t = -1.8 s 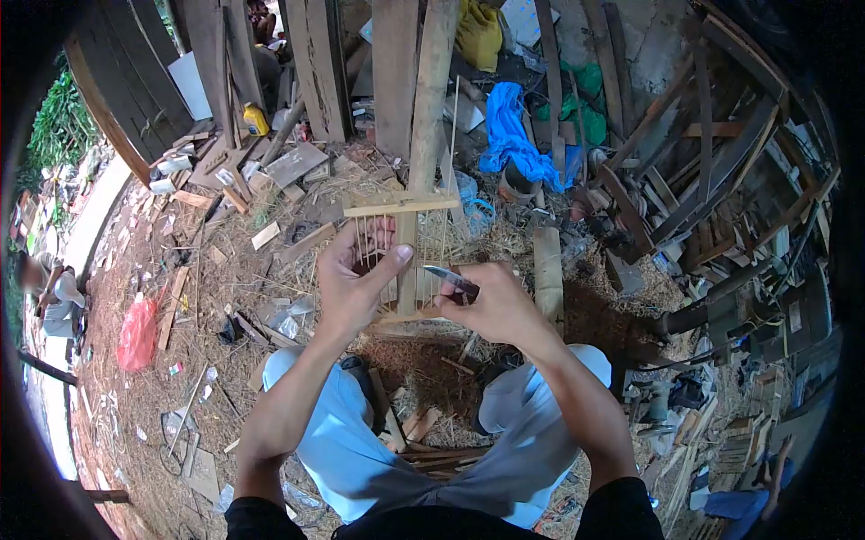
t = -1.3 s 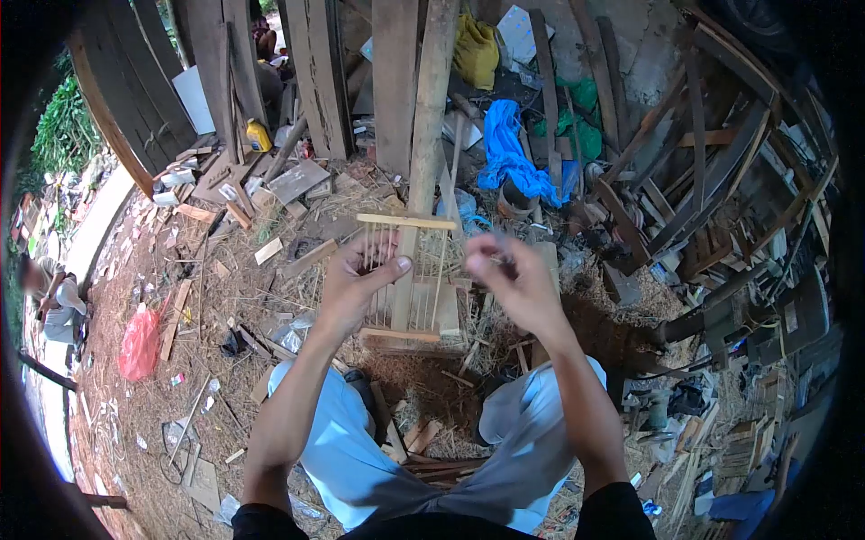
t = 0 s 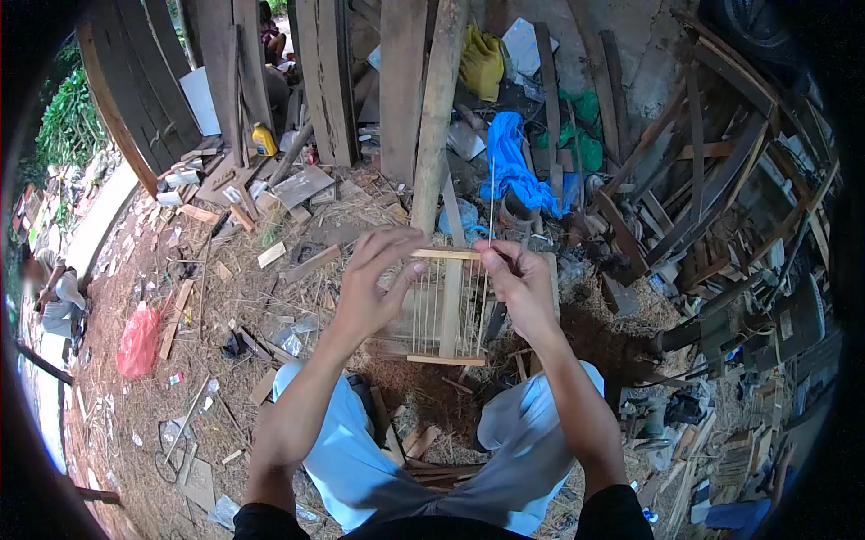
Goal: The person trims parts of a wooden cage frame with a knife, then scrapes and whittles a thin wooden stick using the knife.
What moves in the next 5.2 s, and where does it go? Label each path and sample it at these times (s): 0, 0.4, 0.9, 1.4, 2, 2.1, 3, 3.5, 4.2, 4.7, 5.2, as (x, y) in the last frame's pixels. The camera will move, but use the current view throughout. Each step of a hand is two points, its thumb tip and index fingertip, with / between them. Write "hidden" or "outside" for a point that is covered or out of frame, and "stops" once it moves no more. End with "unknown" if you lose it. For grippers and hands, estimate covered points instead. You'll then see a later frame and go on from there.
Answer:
wooden cage frame with thin bars: (450, 308) (452, 319) (437, 275) (443, 245) (413, 252) (410, 251) (406, 249) (407, 250) (406, 250) (412, 250) (422, 245)
knife with black handle: (511, 277) (506, 295) (498, 299) (505, 294) (500, 284) (501, 281) (494, 284) (494, 284) (494, 284) (495, 276) (505, 272)
left hand: (418, 266)/(417, 236) (415, 269)/(419, 258) (413, 258)/(405, 235) (394, 243)/(407, 252) (352, 226)/(371, 236) (352, 226)/(374, 234) (337, 226)/(368, 223) (338, 226)/(369, 227) (339, 226)/(370, 228) (347, 227)/(376, 238) (410, 266)/(397, 237)
right hand: (484, 253)/(478, 246) (479, 256)/(472, 254) (477, 256)/(468, 258) (522, 233)/(508, 235) (487, 276)/(480, 267) (490, 276)/(482, 266) (488, 277)/(478, 267) (491, 281)/(478, 270) (491, 281)/(477, 269) (489, 274)/(482, 263) (494, 272)/(493, 260)

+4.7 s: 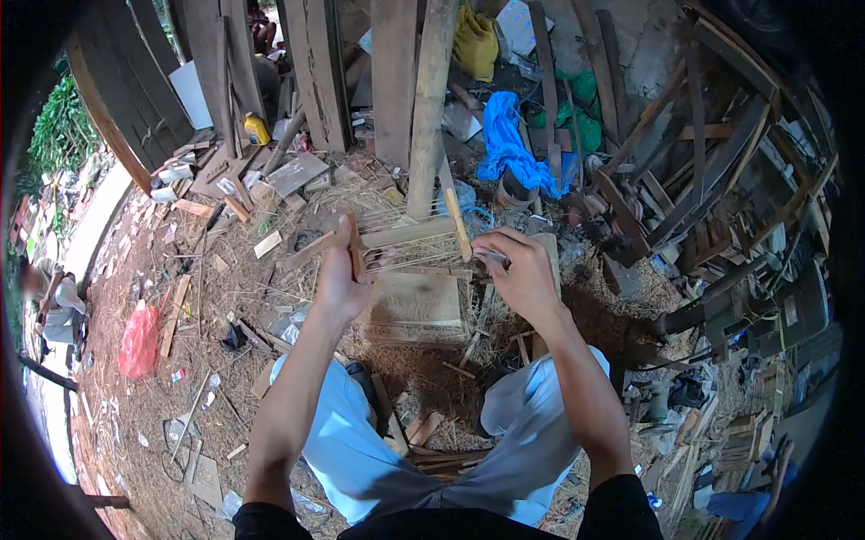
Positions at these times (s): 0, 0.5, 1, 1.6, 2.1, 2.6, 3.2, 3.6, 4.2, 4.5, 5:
wooden cage frame with thin bars: (407, 234) (418, 228) (423, 230) (394, 204) (423, 216) (464, 247) (427, 283) (417, 282) (414, 276) (393, 250) (394, 248)
knife with black handle: (495, 258) (505, 253) (509, 252) (553, 218) (525, 240) (549, 235) (503, 247) (514, 252) (493, 234) (506, 206) (438, 245)
left hand: (339, 212)/(369, 222) (405, 250)/(392, 220) (414, 260)/(386, 212) (378, 229)/(364, 206) (398, 234)/(404, 223) (408, 244)/(392, 231) (438, 275)/(432, 250) (409, 244)/(418, 232) (397, 239)/(411, 226) (409, 241)/(399, 231) (410, 252)/(398, 247)
right hand: (488, 257)/(481, 244) (494, 254)/(492, 242) (495, 253)/(493, 241) (524, 227)/(522, 213) (499, 224)/(496, 221) (519, 222)/(516, 206) (463, 258)/(464, 231) (507, 241)/(495, 230) (487, 251)/(488, 219) (506, 232)/(506, 206) (456, 267)/(461, 251)

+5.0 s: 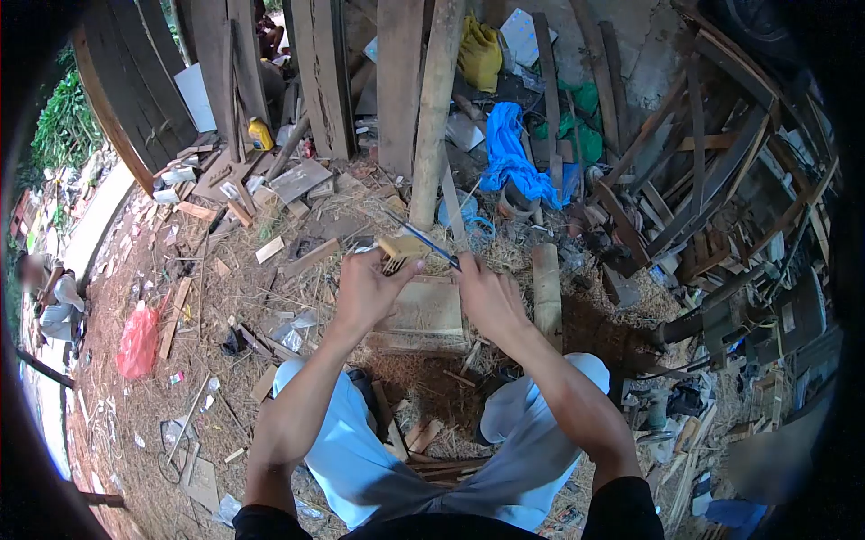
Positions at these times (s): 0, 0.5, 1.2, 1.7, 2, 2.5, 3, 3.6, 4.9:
wooden cage frame with thin bars: (400, 256) (398, 254) (401, 258) (419, 261) (412, 251) (407, 249) (416, 260) (429, 255) (419, 248)
knife with black handle: (443, 254) (437, 252) (466, 245) (516, 218) (465, 240) (465, 252) (464, 249) (466, 239) (452, 240)
left hand: (416, 261)/(404, 256) (414, 265)/(404, 253) (418, 264)/(403, 255) (433, 269)/(424, 253) (425, 256)/(419, 244) (416, 259)/(410, 244) (432, 271)/(426, 254) (445, 269)/(430, 259) (431, 257)/(419, 250)
right hand: (460, 276)/(465, 261) (455, 280)/(463, 271) (468, 268)/(469, 258) (507, 233)/(491, 233) (473, 256)/(454, 271) (479, 261)/(479, 290) (473, 266)/(480, 297) (476, 247)/(474, 279) (467, 257)/(471, 263)

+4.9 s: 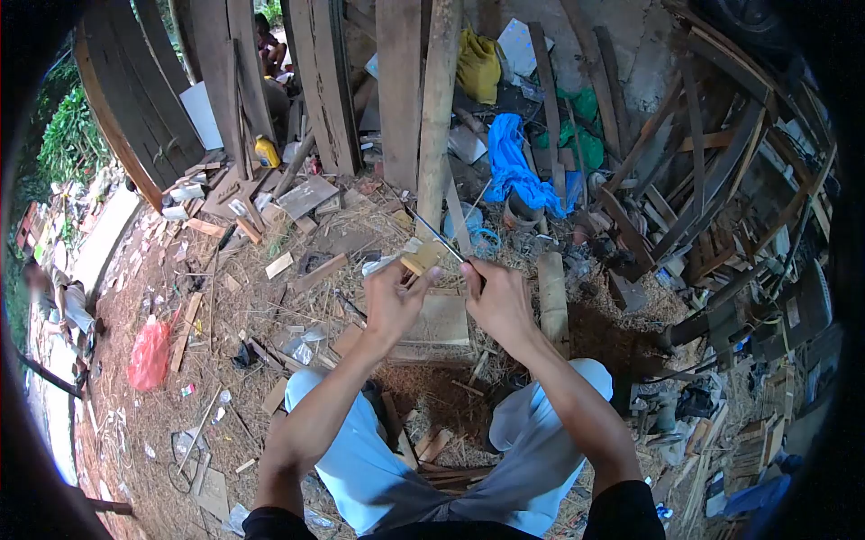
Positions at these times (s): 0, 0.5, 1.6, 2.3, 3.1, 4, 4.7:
wooden cage frame with thin bars: (422, 262) (435, 268) (427, 262) (420, 270) (402, 289) (403, 252) (407, 258)
knife with black handle: (453, 252) (453, 256) (494, 261) (487, 235) (515, 246) (464, 248) (454, 253)
left hand: (433, 270)/(422, 263) (426, 283)/(424, 262) (441, 274)/(429, 263) (430, 274)/(428, 262) (411, 269)/(412, 261) (413, 266)/(407, 252) (422, 270)/(411, 261)
right hand: (468, 268)/(473, 274) (464, 268)/(469, 282) (478, 254)/(484, 248) (473, 252)/(467, 259) (509, 254)/(499, 240) (458, 282)/(461, 259) (466, 281)/(467, 263)

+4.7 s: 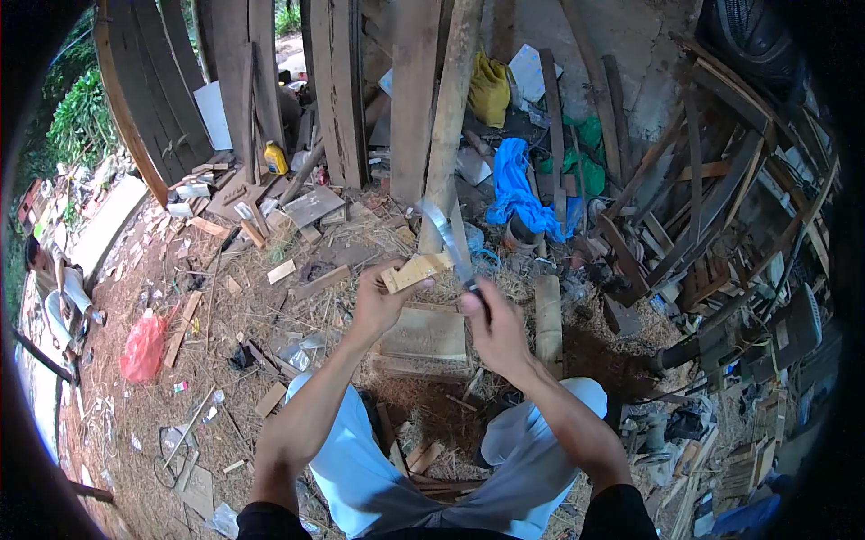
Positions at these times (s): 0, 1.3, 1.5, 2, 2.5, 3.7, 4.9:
wooden cage frame with thin bars: (416, 273) (415, 273) (422, 271) (423, 271) (431, 315) (439, 307) (437, 334)
knife with black handle: (462, 270) (457, 268) (531, 263) (530, 263) (531, 268) (476, 301) (444, 287)
left hand: (429, 284)/(420, 275) (427, 284)/(416, 279) (428, 283)/(418, 277) (432, 281)/(423, 274) (437, 286)/(439, 276) (403, 299)/(403, 306) (372, 310)/(377, 299)
right hand: (472, 296)/(474, 280) (472, 301)/(477, 285) (501, 293)/(501, 280) (512, 287)/(510, 274) (503, 273)/(489, 275) (471, 305)/(478, 318) (435, 293)/(434, 299)

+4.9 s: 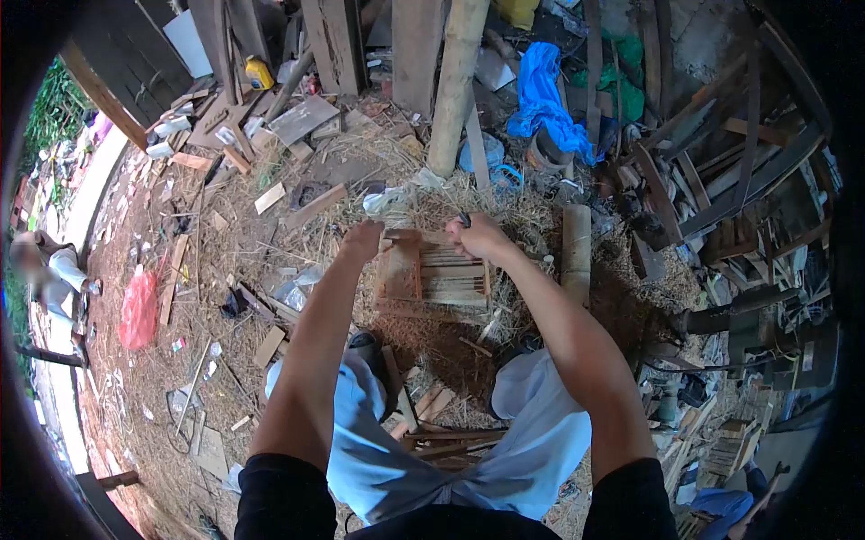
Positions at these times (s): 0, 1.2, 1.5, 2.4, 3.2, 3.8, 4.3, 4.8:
knife with black handle: (462, 219) (463, 203) (454, 215) (466, 177) (468, 191) (410, 201) stops
thin flat wooden stick: (432, 238) (423, 184) (426, 194) (458, 225) (371, 224) (389, 233) (399, 241) (399, 241)
left hand: (374, 242)/(379, 228) (412, 178)/(418, 179) (380, 239)/(383, 230) (397, 133)/(397, 123) (362, 172)/(362, 162) (386, 208)/(381, 199) (394, 211)/(392, 205) (396, 214)/(396, 203)
right hand: (451, 226)/(449, 233) (455, 228)/(464, 228) (459, 232)/(468, 230) (448, 207)/(439, 204) (453, 203)/(448, 209) (418, 214)/(408, 206) (414, 217)/(405, 200) (417, 228)/(418, 225)

